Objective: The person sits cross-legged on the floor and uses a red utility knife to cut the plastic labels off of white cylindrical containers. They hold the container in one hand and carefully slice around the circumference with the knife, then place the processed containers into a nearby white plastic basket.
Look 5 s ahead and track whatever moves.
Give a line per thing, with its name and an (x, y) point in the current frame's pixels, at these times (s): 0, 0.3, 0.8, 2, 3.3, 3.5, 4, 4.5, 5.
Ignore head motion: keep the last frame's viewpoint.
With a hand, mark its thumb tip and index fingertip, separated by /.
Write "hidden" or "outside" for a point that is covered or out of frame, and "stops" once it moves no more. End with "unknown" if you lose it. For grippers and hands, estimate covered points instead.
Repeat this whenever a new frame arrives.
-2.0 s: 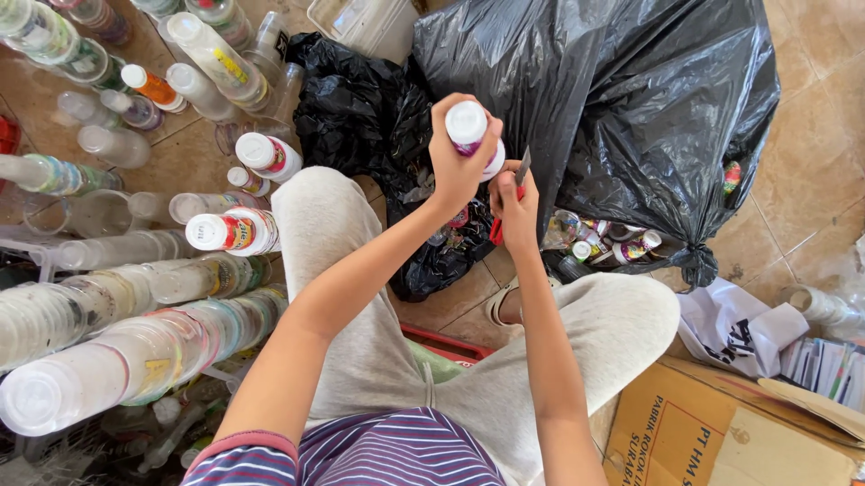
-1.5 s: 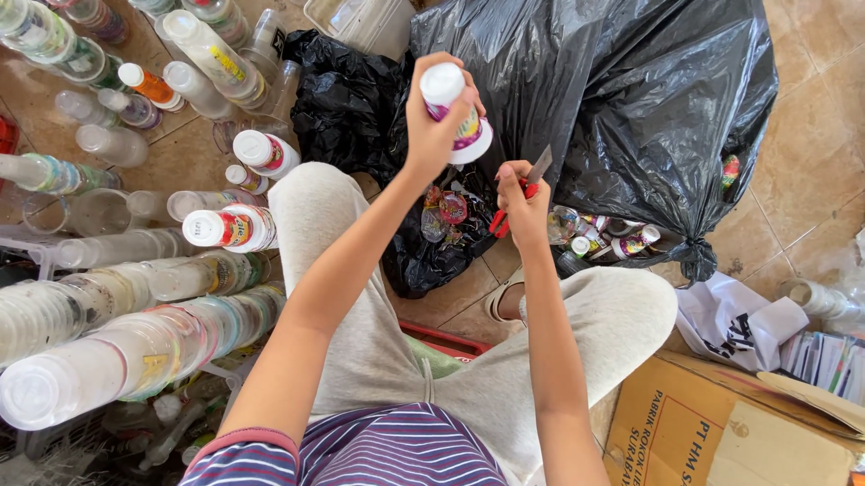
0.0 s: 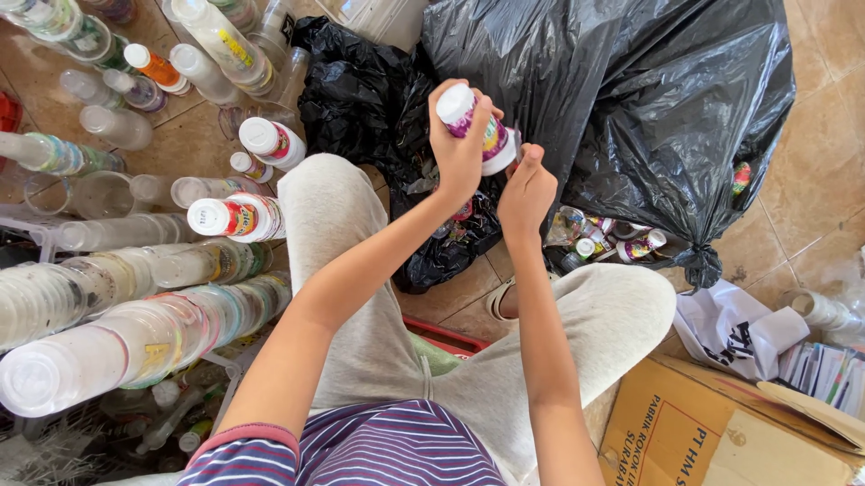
white plastic cup with purple label: (477, 130) (484, 131) (479, 131) (474, 130) (496, 147) (483, 138) (491, 130) (490, 145) (473, 127)
red utility knife: (519, 162) (526, 167) (522, 184) (514, 169) (526, 178) (516, 178) (538, 197) (552, 180) (532, 181)
left hand: (486, 106)/(462, 83) (495, 107)/(475, 83) (495, 112)/(481, 85) (487, 109)/(472, 94) (502, 137)/(492, 100) (486, 123)/(477, 94) (494, 93)/(504, 81) (502, 116)/(491, 126) (470, 99)/(474, 105)
right hand: (536, 152)/(507, 174) (546, 152)/(512, 179) (545, 170)/(513, 201) (537, 157)/(502, 174) (540, 173)/(516, 195) (534, 175)/(510, 200) (574, 158)/(528, 180) (515, 153)/(526, 158) (504, 167)/(519, 163)

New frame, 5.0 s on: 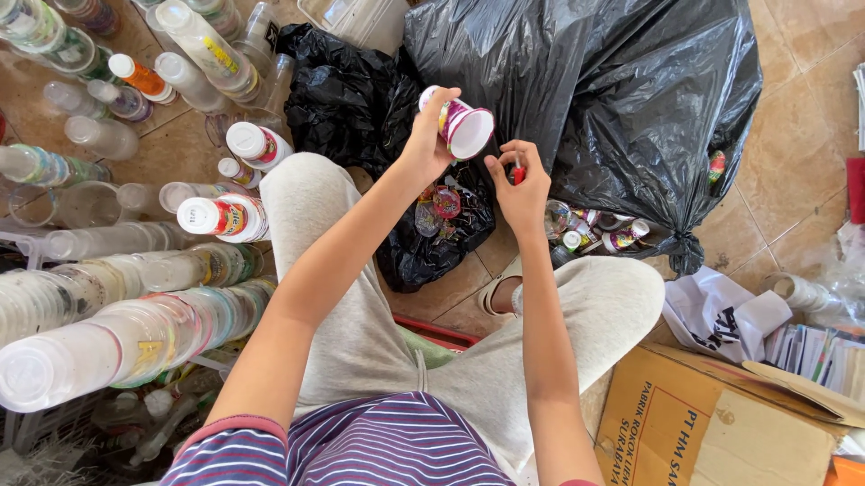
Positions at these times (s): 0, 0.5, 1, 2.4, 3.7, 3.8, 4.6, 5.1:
white plastic cup with purple label: (457, 123) (456, 116) (456, 119) (494, 128) (472, 147) (474, 149) (477, 136) (467, 121)
red utility knife: (516, 173) (498, 159) (485, 166) (540, 188) (518, 178) (519, 176) (520, 177) (529, 181)
left hand: (452, 95)/(457, 102) (469, 97)/(469, 99) (467, 100)/(465, 100) (516, 160)/(504, 110) (491, 176)/(484, 115) (494, 178)/(486, 121) (494, 170)/(492, 110) (483, 148)/(469, 94)
right hand: (489, 160)/(502, 156) (497, 155)/(495, 165) (486, 162)/(481, 180) (538, 156)/(530, 164) (527, 158)/(512, 183) (530, 157)/(514, 180) (525, 161)/(518, 182) (538, 168)/(518, 187)

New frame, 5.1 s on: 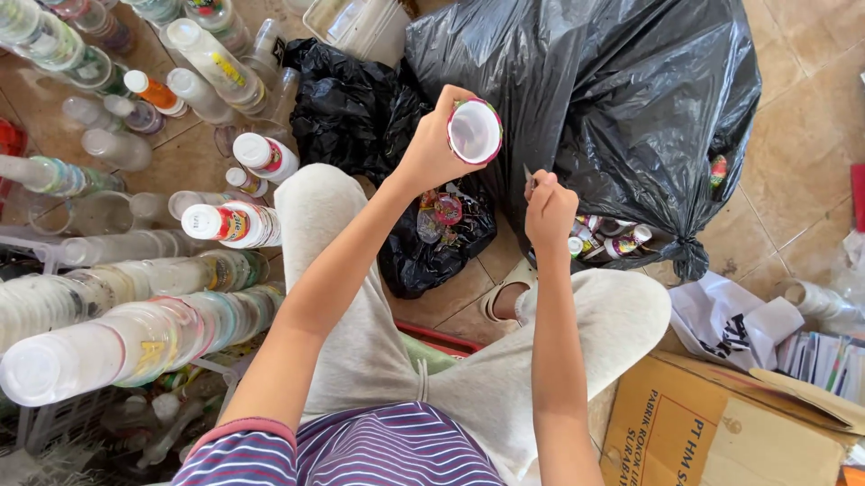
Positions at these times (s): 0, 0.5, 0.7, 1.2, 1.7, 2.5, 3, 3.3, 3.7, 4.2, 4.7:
white plastic cup with purple label: (473, 131) (478, 151) (479, 149) (475, 163) (474, 165) (487, 153) (482, 161) (478, 164) (482, 175) (481, 171) (478, 165)
red utility knife: (535, 189) (517, 190) (533, 177) (524, 186) (532, 189) (521, 190) (549, 182) (531, 181) (533, 175) (530, 186) (527, 193)
left hand: (489, 157)/(474, 104) (493, 173)/(483, 118) (491, 175)/(485, 121) (480, 196)/(489, 142) (475, 201)/(488, 148) (496, 167)/(497, 128) (487, 191)/(499, 138) (486, 196)/(496, 144) (480, 205)/(497, 159) (480, 204)/(496, 158) (478, 194)/(487, 149)
right hand: (545, 176)/(525, 194) (532, 168)/(515, 195) (540, 164)/(523, 188) (529, 165)/(522, 183) (537, 171)/(521, 191) (524, 170)/(508, 183) (559, 168)/(534, 189) (540, 168)/(524, 195) (542, 166)/(526, 189) (546, 168)/(525, 200) (505, 174)/(506, 184)

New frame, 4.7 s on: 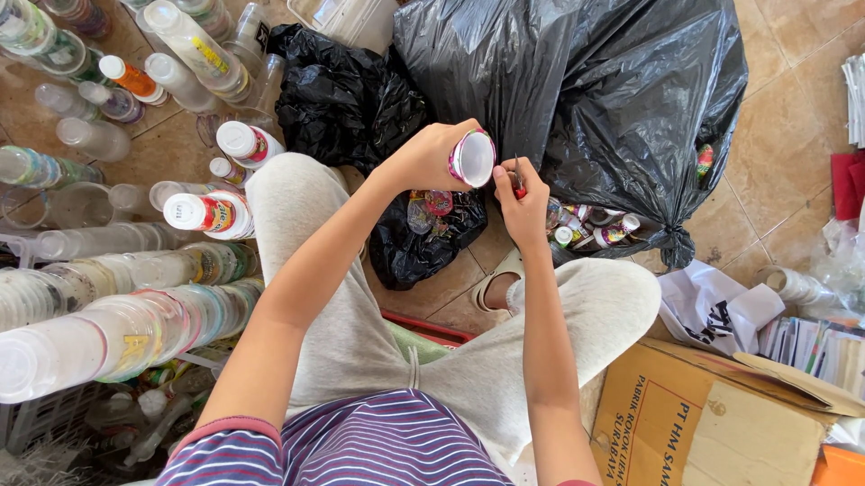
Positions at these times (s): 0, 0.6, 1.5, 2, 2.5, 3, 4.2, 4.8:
white plastic cup with purple label: (470, 158) (459, 142) (475, 146) (464, 136) (471, 141) (469, 144) (469, 156) (476, 135)
red utility knife: (519, 186) (529, 176) (527, 177) (518, 183) (528, 185) (528, 182) (521, 186) (498, 189)
left hand: (471, 187)/(479, 142) (458, 169)/(470, 118) (457, 162)/(489, 123) (463, 160)/(479, 113) (475, 167)/(478, 121) (467, 167)/(473, 126) (463, 180)/(486, 124) (485, 161)/(464, 108)
right hand: (497, 167)/(498, 177) (503, 157)/(506, 161) (500, 157)/(504, 156) (489, 163)/(491, 161) (507, 156)/(505, 160) (499, 167)/(501, 165) (497, 166)/(495, 162) (509, 182)/(526, 133)

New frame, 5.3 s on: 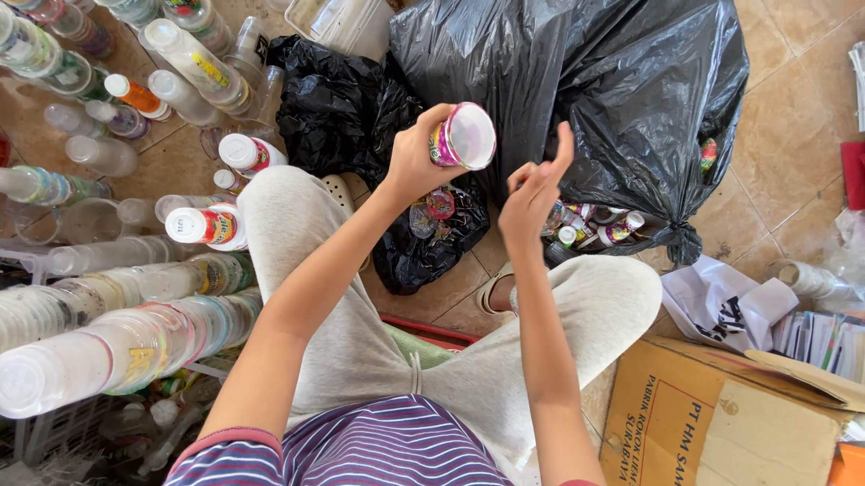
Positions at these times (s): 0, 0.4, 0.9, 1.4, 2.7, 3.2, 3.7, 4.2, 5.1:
white plastic cup with purple label: (462, 138) (471, 144) (471, 136) (465, 143) (178, 224) (213, 208) (200, 209) (185, 216) (285, 226)
red utility knife: (524, 189) (500, 182) (501, 170) (493, 179) (503, 182) (488, 187) (507, 183) (514, 195) (565, 243)
left hand: (477, 163)/(451, 110) (484, 169)/(470, 116) (478, 164)/(475, 109) (479, 168)/(464, 111) (209, 210)/(169, 209) (225, 188)/(198, 194) (215, 186)/(187, 193) (219, 184)/(151, 192) (563, 254)/(547, 240)
right hand: (552, 169)/(568, 119) (520, 170)/(521, 131) (522, 158)/(534, 118) (517, 164)/(520, 122) (500, 123)/(500, 118) (478, 134)/(474, 136) (503, 134)/(497, 140) (513, 146)/(503, 149) (587, 213)/(580, 203)

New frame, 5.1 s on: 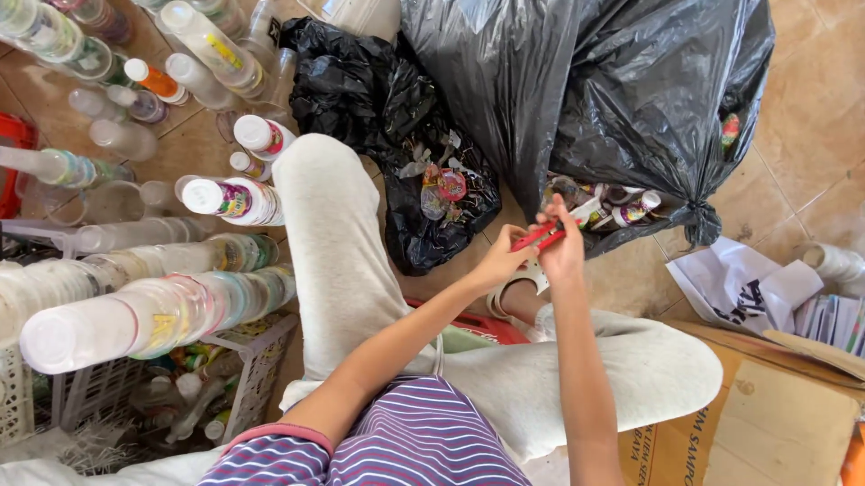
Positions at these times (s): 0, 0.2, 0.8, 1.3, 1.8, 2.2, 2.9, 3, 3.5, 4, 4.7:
red utility knife: (541, 236) (545, 243) (542, 242) (601, 237) (625, 222) (633, 198) (491, 204) (490, 193) (477, 182) (467, 178) (466, 183)
white plastic cup with purple label: (635, 208) (635, 208) (635, 208) (635, 208) (637, 232) (597, 209) (448, 180) (440, 186) (427, 170) (428, 152) (438, 168)
left hand: (538, 247)/(525, 234) (538, 250)/(525, 243) (494, 260)/(492, 262) (473, 269)/(471, 270) (473, 262)/(473, 263) (486, 250)/(488, 246) (453, 211)/(442, 144) (449, 206)/(437, 152) (443, 188)/(424, 133) (434, 139)/(425, 113) (451, 151)/(447, 132)
right hand: (561, 205)/(556, 196) (552, 218)/(545, 212) (525, 234)/(528, 240) (578, 227)/(592, 239) (618, 236)/(629, 232) (604, 207)/(625, 213) (460, 199)/(475, 192) (461, 194)/(474, 180) (459, 177)/(464, 173) (465, 186)/(465, 172) (461, 179)/(463, 174)

